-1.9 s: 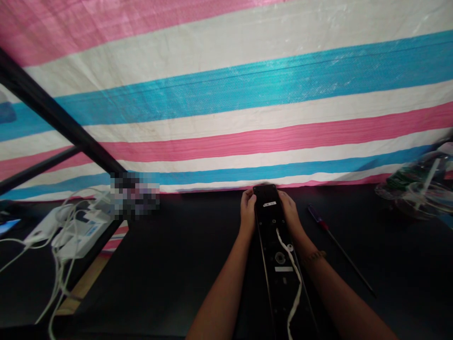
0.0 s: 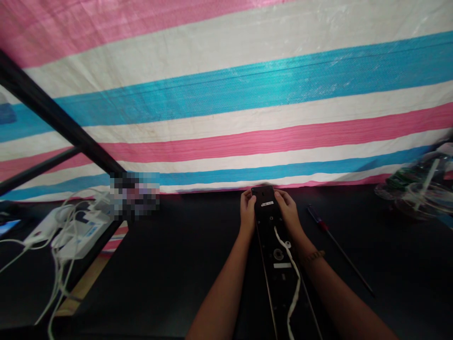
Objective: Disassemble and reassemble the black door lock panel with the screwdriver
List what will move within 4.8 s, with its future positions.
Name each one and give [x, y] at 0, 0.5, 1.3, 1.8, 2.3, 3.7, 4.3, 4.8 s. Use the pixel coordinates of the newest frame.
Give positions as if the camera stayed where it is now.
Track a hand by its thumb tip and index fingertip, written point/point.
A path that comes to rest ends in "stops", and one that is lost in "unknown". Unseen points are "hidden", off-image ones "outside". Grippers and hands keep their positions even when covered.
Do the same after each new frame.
left hand: [253, 197]/[253, 193] [253, 198]/[252, 194] [253, 196]/[253, 192] [253, 194]/[259, 194] [250, 193]/[261, 201] [251, 196]/[251, 195] [253, 194]/[252, 194] [263, 203]/[255, 190]
right hand: [277, 194]/[273, 193] [276, 194]/[272, 195] [276, 195]/[272, 193] [278, 193]/[269, 202] [276, 193]/[268, 204] [274, 194]/[270, 200] [301, 190]/[300, 189] [328, 238]/[331, 239]

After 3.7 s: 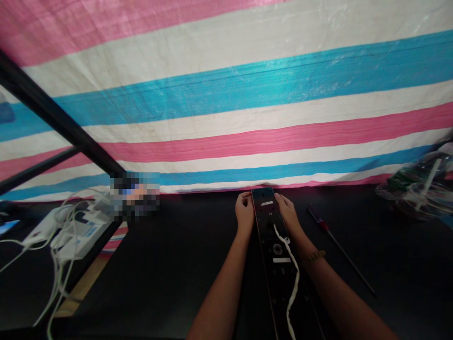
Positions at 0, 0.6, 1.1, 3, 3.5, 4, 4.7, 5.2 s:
screwdriver with purple and red handle: [336, 242] [336, 242] [336, 247] [274, 215] [278, 215] [266, 228] [267, 213] [274, 213]
left hand: [252, 196]/[252, 195] [254, 193]/[253, 193] [264, 202]/[256, 190] unknown
right hand: [275, 194]/[271, 200] [302, 190]/[301, 189] [329, 238]/[332, 239] [266, 224]/[264, 231] [268, 220]/[266, 228] [255, 236]/[259, 238] [261, 222]/[256, 228] [263, 228]/[263, 232]

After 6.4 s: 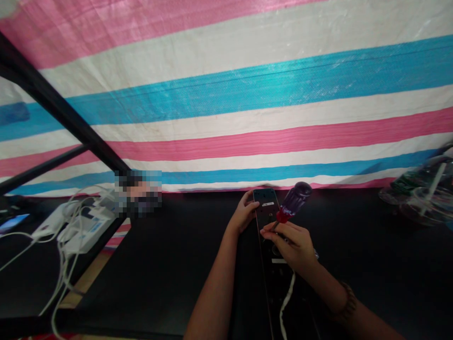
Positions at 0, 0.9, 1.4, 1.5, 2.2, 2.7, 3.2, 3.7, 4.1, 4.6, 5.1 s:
screwdriver with purple and red handle: [281, 218] [278, 211] [281, 213] [278, 217] [293, 215] [289, 211] [282, 216] [280, 215] [279, 221] [277, 220] [264, 207]
left hand: [260, 203]/[257, 192] [260, 241]/[269, 237] [264, 244]/[266, 243] [264, 244]/[266, 243] [260, 244]/[265, 245] [261, 244]/[264, 244] [261, 245]/[266, 245] [261, 245]/[265, 244] [263, 244]/[265, 240] stops
right hand: [266, 233]/[263, 237] [272, 232]/[261, 219] [269, 231]/[264, 230] [270, 234]/[262, 233] [280, 231]/[272, 229] [278, 229]/[270, 226] [276, 231]/[266, 230] [274, 232]/[264, 228] [274, 235]/[265, 232] [273, 235]/[264, 234] [266, 227]/[259, 223]

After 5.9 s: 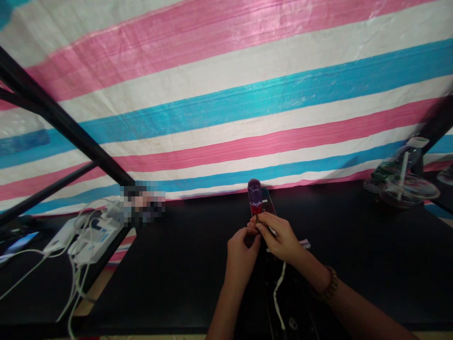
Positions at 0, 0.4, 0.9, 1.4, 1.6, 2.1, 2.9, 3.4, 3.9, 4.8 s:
screwdriver with purple and red handle: [256, 212] [263, 207] [271, 203] [271, 211] [274, 210] [274, 206] [270, 212] [269, 214] [267, 216] [260, 222]
right hand: [259, 225]/[250, 224] [262, 222]/[255, 222] [265, 220]/[259, 219] [265, 222]/[260, 227] [267, 221]/[262, 228] [267, 218]/[260, 220] [266, 224]/[258, 225] [266, 225]/[255, 227] [265, 226]/[255, 229] [260, 229]/[250, 232]

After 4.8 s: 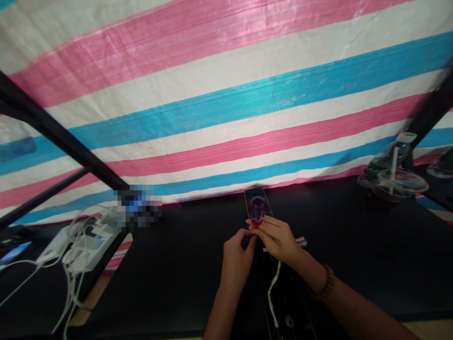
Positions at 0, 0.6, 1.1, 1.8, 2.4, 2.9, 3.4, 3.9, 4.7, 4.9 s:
screwdriver with purple and red handle: [256, 222] [252, 217] [248, 209] [243, 207] [249, 209] [256, 209] [258, 206] [257, 207] [258, 212] [259, 212]
right hand: [255, 230]/[246, 233] [251, 228]/[244, 227] [249, 222]/[241, 220] [249, 223]/[240, 216] [252, 223]/[247, 221] [254, 221]/[248, 222] [258, 219]/[251, 221] [256, 221]/[250, 224] stops

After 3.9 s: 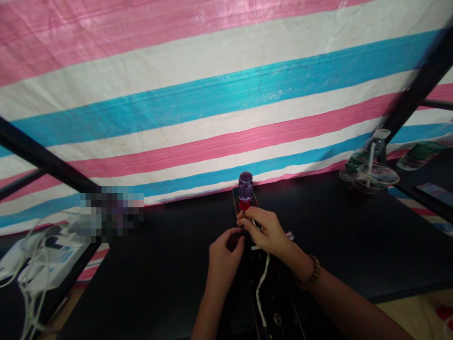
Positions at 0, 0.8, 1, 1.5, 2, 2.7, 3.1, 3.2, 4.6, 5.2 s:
screwdriver with purple and red handle: [244, 207] [245, 211] [247, 212] [244, 214] [246, 217] [252, 212] [271, 203] [274, 200] [270, 194] [296, 190]
small screw: hidden hidden hidden hidden hidden hidden hidden hidden [241, 232] [199, 235]
left hand: [244, 238]/[244, 231] [244, 238]/[245, 233] [243, 238]/[245, 233] [243, 236]/[245, 234] [243, 236]/[244, 234] [243, 237]/[244, 233] [242, 236]/[246, 235] [242, 235]/[246, 236] [239, 235]/[242, 238] [200, 236]/[200, 234]
right hand: [243, 221]/[237, 224] [240, 222]/[237, 224] [241, 222]/[237, 225] [241, 224]/[239, 226] [239, 226]/[239, 228] [242, 223]/[237, 224] [258, 212]/[248, 209] [262, 209]/[253, 205] [262, 200]/[255, 203] [284, 188]/[279, 191]

